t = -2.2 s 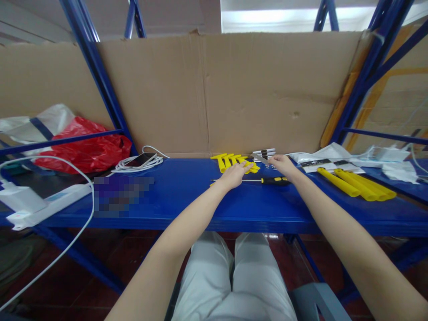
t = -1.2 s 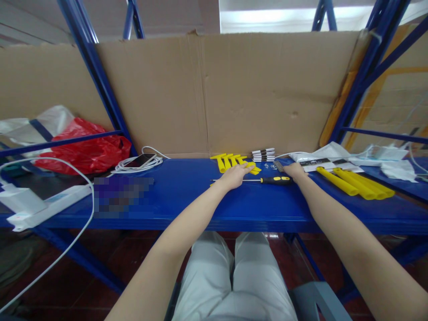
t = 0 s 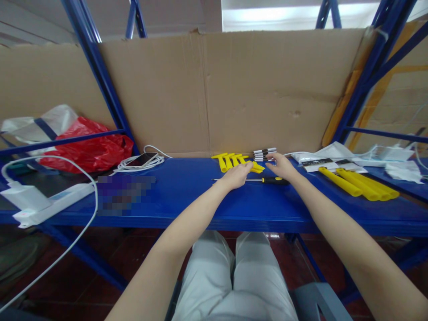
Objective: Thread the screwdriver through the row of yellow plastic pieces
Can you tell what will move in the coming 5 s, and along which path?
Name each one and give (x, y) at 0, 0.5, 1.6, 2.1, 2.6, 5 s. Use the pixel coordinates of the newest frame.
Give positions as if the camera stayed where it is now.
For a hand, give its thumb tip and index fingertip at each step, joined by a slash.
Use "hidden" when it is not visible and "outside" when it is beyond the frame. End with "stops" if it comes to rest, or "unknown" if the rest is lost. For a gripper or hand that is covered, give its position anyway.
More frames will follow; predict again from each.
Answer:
yellow T-shaped scraper: (250, 168) (252, 167) (240, 155) (241, 157) (242, 157) (243, 165)
small yellow plastic plate: (257, 168) (259, 168) (261, 157) (258, 167) (258, 167) hidden
left hand: (244, 172)/(253, 167) (247, 174)/(259, 170) (237, 163)/(247, 155) (237, 163)/(247, 155) (237, 164)/(248, 155) (238, 169)/(249, 164)
right hand: (267, 164)/(263, 157) (259, 167)/(248, 163) (252, 161)/(254, 160) (254, 165)/(254, 161) (258, 163)/(259, 162) (239, 155)/(240, 161)

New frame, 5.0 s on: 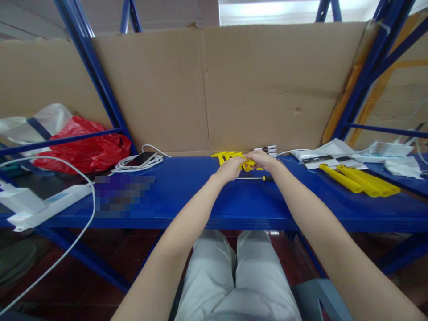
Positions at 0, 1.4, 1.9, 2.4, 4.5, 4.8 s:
yellow T-shaped scraper: (243, 163) (215, 149) (215, 154) (214, 158) stops
left hand: (238, 168)/(249, 162) (215, 156)/(216, 149) unknown
right hand: (239, 154)/(241, 160) (259, 149)/(262, 148) (259, 150)/(261, 149) (257, 151)/(260, 151) (257, 152)/(259, 151) (264, 156)/(262, 157)

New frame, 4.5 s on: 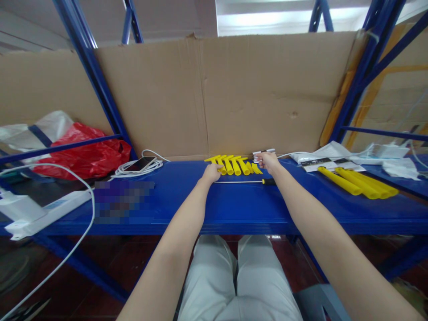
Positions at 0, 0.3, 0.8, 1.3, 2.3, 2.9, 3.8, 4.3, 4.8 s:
yellow T-shaped scraper: (338, 180) (338, 180) (329, 171) (322, 162) (255, 173) (256, 176) (257, 179) (245, 171) (242, 168)
black and white card sleeve: (316, 164) (316, 164) (316, 164) (311, 156) (240, 152) (241, 153) (244, 151) (234, 148) (233, 150)
left hand: (219, 173)/(222, 166) (224, 170)/(226, 162) (230, 169)/(236, 162) (230, 168)/(237, 162) (232, 155)/(230, 159) (233, 156)/(229, 153) (244, 158)/(243, 164) (227, 148)/(230, 153) (223, 144)/(226, 149)
right hand: (256, 155)/(257, 154) (263, 159)/(260, 160) (318, 167)/(321, 165) (315, 162)/(320, 160) (244, 163)/(245, 161) (242, 163)/(245, 159) (243, 162)/(247, 148) (242, 155)/(244, 150) (243, 156)/(245, 157)

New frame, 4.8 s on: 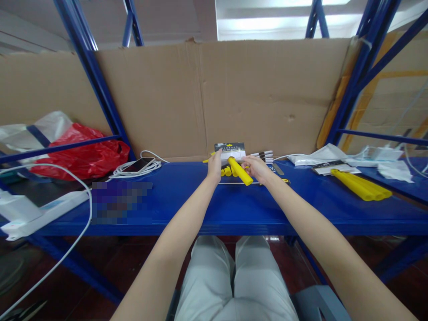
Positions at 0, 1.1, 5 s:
yellow T-shaped scraper: (239, 169) (229, 164) hidden
black and white card sleeve: (230, 152) (230, 158) (221, 171)
left hand: (221, 145)/(224, 151) (209, 150)/(212, 148) unknown
right hand: (241, 157)/(243, 159) (235, 153)/(245, 162) (233, 165)/(236, 172)

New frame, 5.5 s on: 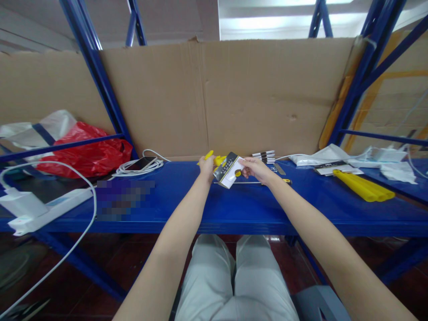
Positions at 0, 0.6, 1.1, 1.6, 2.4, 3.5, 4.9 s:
black and yellow screwdriver: (262, 183) (262, 183) (262, 183) (262, 183) (262, 183) (264, 178) (269, 165)
yellow T-shaped scraper: (213, 160) (214, 164) (216, 168) (219, 169) hidden (219, 172) (213, 173)
black and white card sleeve: (229, 169) (242, 157) (255, 146) (262, 153) stops
right hand: (234, 159)/(239, 166) (250, 149)/(257, 150) (264, 141)/(267, 143) (269, 150)/(269, 148) (259, 150)/(262, 152) (269, 181)/(268, 178) (277, 169)/(275, 163)

